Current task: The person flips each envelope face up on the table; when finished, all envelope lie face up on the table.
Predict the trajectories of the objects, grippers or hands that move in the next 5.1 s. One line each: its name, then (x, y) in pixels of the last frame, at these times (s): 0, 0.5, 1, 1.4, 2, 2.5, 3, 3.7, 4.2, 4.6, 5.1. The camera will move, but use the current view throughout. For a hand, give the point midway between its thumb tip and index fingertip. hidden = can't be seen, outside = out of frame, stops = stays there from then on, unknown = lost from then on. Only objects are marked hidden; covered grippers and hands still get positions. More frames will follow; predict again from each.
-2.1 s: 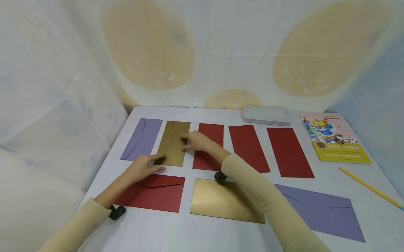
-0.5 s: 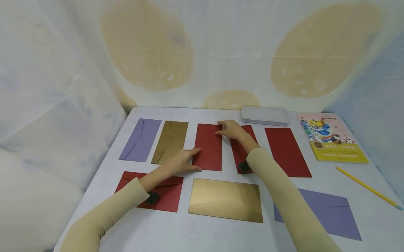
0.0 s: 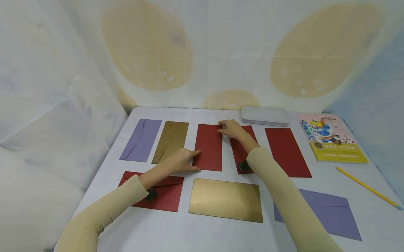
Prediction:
red envelope: (208, 147) (208, 147) (208, 147) (208, 146) (207, 142) (207, 142) (206, 140) (201, 140) (198, 140) (199, 143) (202, 146)
left hand: (201, 161) (202, 161) (202, 161) (201, 160) (201, 162) (202, 161) (201, 152) (195, 150) (188, 149) (189, 153) (190, 158)
right hand: (219, 126) (220, 126) (222, 125) (222, 122) (219, 113) (217, 111) (213, 111) (210, 110) (213, 131) (211, 137) unknown

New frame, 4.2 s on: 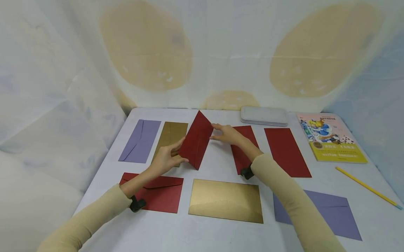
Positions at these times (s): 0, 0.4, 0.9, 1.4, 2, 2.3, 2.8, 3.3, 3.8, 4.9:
red envelope: (197, 140) (199, 144) (201, 146) stops
left hand: (187, 149) (188, 154) (189, 158) (192, 162) (193, 167) (193, 167) (203, 160) (235, 162) (250, 166) (241, 164)

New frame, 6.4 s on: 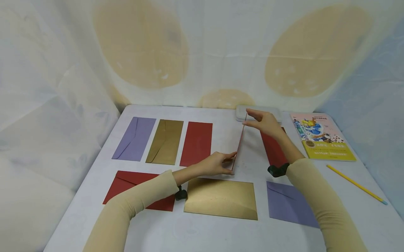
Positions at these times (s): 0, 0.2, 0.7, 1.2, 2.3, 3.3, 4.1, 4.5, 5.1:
red envelope: (240, 143) (238, 143) (237, 143) (234, 142) (232, 146) (236, 149) stops
left hand: (236, 163) (235, 161) (236, 153) (232, 153) (223, 155) (229, 160) (229, 167) (239, 157) (260, 160)
right hand: (246, 116) (244, 116) (242, 116) (243, 118) (240, 140) (245, 139) (241, 143) (256, 131) (281, 130)

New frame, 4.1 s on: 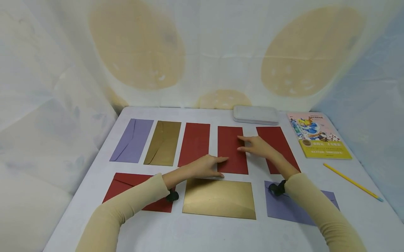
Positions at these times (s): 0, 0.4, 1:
left hand: (227, 167) (236, 157) (257, 160)
right hand: (239, 143) (253, 131) (278, 130)

